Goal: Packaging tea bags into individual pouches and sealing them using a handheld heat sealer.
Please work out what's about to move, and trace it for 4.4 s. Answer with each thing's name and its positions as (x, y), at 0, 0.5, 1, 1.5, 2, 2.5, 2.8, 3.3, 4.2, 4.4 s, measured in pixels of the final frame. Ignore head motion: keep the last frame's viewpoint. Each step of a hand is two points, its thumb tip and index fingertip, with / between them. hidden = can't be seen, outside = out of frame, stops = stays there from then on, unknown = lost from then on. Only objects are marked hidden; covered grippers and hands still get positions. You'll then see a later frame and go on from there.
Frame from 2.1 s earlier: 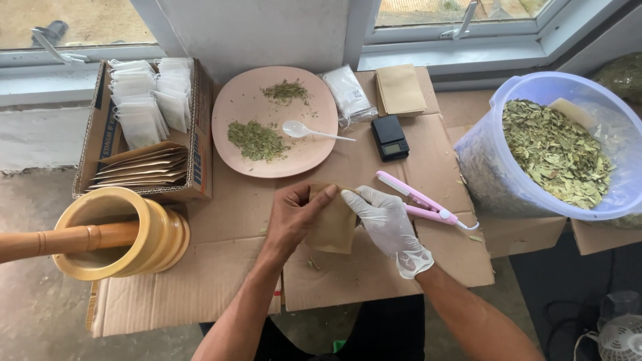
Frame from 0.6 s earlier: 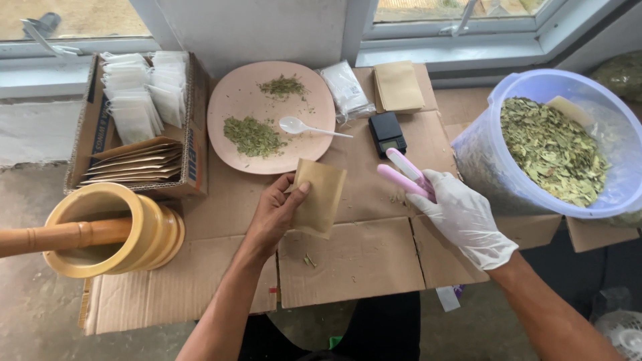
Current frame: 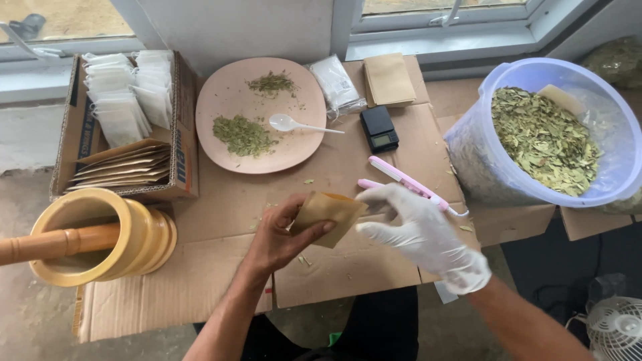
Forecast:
brown paper pouch: (329, 217) (327, 219) (325, 210) (330, 209) (330, 224) (324, 230) (322, 228) (323, 214) (338, 223) (340, 223)
pink handheld heat sealer: (403, 188) (403, 188) (403, 188) (403, 188) (403, 188) (403, 188) (403, 188) (401, 181) (366, 211) (367, 209)
left hand: (332, 228)/(324, 205) (317, 193)/(315, 216) (304, 185)/(310, 210) (315, 183)/(313, 210) (322, 193)/(314, 222) (337, 205)/(331, 218) (323, 199)/(320, 215) (323, 200)/(323, 209) (330, 208)/(338, 215) (333, 206)/(340, 212)
right hand: (353, 230)/(357, 192) (326, 208)/(329, 216) (310, 220)/(311, 224) (307, 234)/(316, 241) (341, 206)/(343, 212) (338, 202)/(340, 210) (351, 203)/(351, 192) (407, 202)/(416, 180) (368, 229)/(371, 202) (371, 224)/(374, 204)

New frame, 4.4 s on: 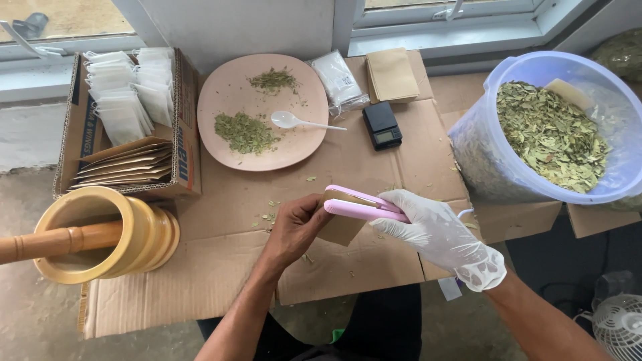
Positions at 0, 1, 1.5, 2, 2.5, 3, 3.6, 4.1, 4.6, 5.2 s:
brown paper pouch: (342, 221) (339, 218) (334, 210) (336, 207) (335, 211) stops
pink handheld heat sealer: (369, 207) (370, 202) (366, 191) (367, 185) (365, 186) (364, 185) (365, 185) (364, 185) (363, 186) (366, 189)
left hand: (335, 204)/(342, 209) (335, 217)/(332, 224) (340, 212)/(334, 223) (337, 208)/(333, 219) (338, 211)/(333, 221) (336, 209)/(331, 222) (337, 209)/(332, 220) (335, 208)/(331, 220) (330, 200)/(334, 208) (332, 204)/(334, 209)
right hand: (373, 222)/(376, 201) (374, 210)/(375, 201) (367, 200)/(368, 196) (369, 194)/(375, 182) (368, 198)/(375, 184) (367, 197)/(376, 182) (366, 197)/(376, 182) (367, 198)/(375, 183) (367, 197)/(374, 183) (369, 192)/(371, 200)

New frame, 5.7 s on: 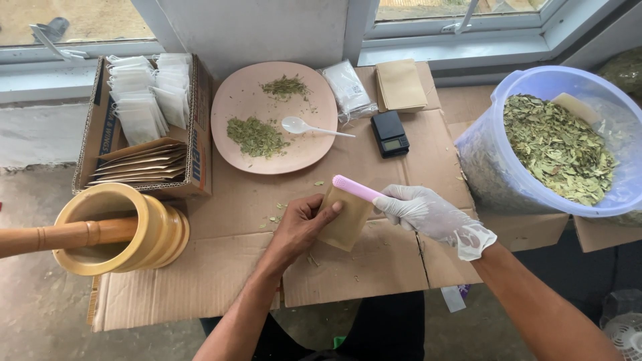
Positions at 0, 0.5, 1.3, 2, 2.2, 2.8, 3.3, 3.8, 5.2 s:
brown paper pouch: (344, 217) (344, 220) (342, 224) (318, 201) (318, 196) (325, 192) (320, 184) (308, 177) (125, 109)
pink handheld heat sealer: (373, 197) (372, 196) (372, 200) (415, 192) stops
left hand: (339, 206)/(338, 213) (342, 203)/(338, 208) (355, 212)/(350, 215) (315, 189)/(314, 191) (297, 176)/(312, 187) (301, 178)/(321, 191) (292, 173)/(294, 168) (279, 173)/(274, 163) (103, 106)/(115, 101)
right hand: (376, 199)/(377, 209) (378, 200)/(379, 209) (374, 203)/(375, 208) (411, 210)/(419, 177) (410, 212)/(417, 182) (338, 210)/(344, 183) (331, 195)/(333, 185) (324, 184)/(323, 174) (380, 233)/(372, 224)

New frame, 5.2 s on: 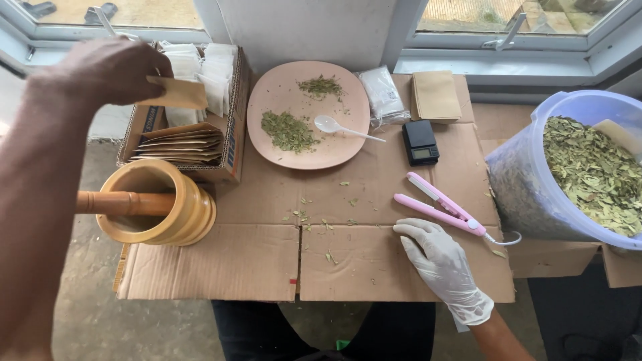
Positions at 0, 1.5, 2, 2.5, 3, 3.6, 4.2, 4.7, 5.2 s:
brown paper pouch: (175, 93) (190, 126) hidden hidden hidden hidden hidden hidden hidden
white tea bag: hidden hidden hidden hidden hidden (177, 101) (275, 112) (358, 215) (356, 214)
left hand: (156, 88)/(166, 85) (203, 117)/(172, 139) (163, 122)/(188, 133) (161, 95)/(164, 87) (162, 91)/(164, 97) (155, 88)/(160, 92) (259, 104)/(270, 80) (357, 208)/(367, 172) (352, 212)/(355, 204)
right hand: (404, 239)/(397, 229) (404, 236)/(396, 227) (404, 236)/(396, 228) (365, 216)/(359, 211) (365, 212)/(357, 207) (365, 211)/(358, 207) (368, 210)/(360, 200) (355, 208)/(354, 211) (358, 212)/(359, 204)

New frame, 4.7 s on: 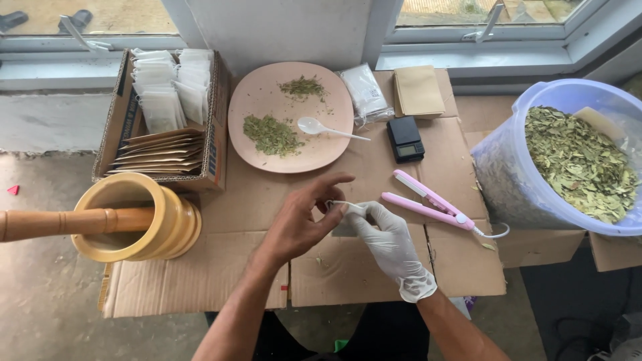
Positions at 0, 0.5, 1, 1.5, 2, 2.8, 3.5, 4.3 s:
pink handheld heat sealer: (429, 203) (429, 203) (426, 202) (422, 203) (379, 220) (369, 223) stops
white tea bag: (344, 218) (343, 216) (333, 217) (331, 218) (340, 220) (343, 230) stops
left hand: (342, 210)/(350, 174) (338, 215)/(340, 206) (324, 214)/(327, 209) (322, 213)/(325, 208) (333, 220)/(334, 212) (336, 226)/(338, 216) stops
right hand: (341, 210)/(341, 213) (345, 215)/(344, 207) (423, 224)/(442, 183) (413, 226)/(422, 190) (373, 239)/(375, 200) (367, 236)/(370, 216) stops

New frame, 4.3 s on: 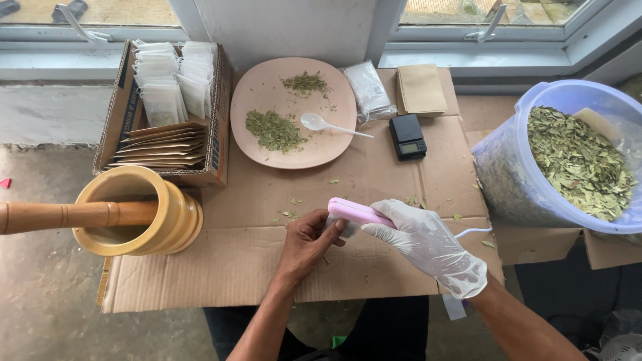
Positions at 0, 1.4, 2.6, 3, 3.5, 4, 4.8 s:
pink handheld heat sealer: (370, 217) (368, 221) (368, 222) (368, 223) (368, 222) (367, 220) (416, 190)
right hand: (370, 228)/(372, 215) (366, 231)/(368, 219) (366, 230)/(367, 219) (366, 232)/(367, 221) (365, 231)/(367, 221) (365, 231)/(367, 220) (408, 205)/(417, 179)

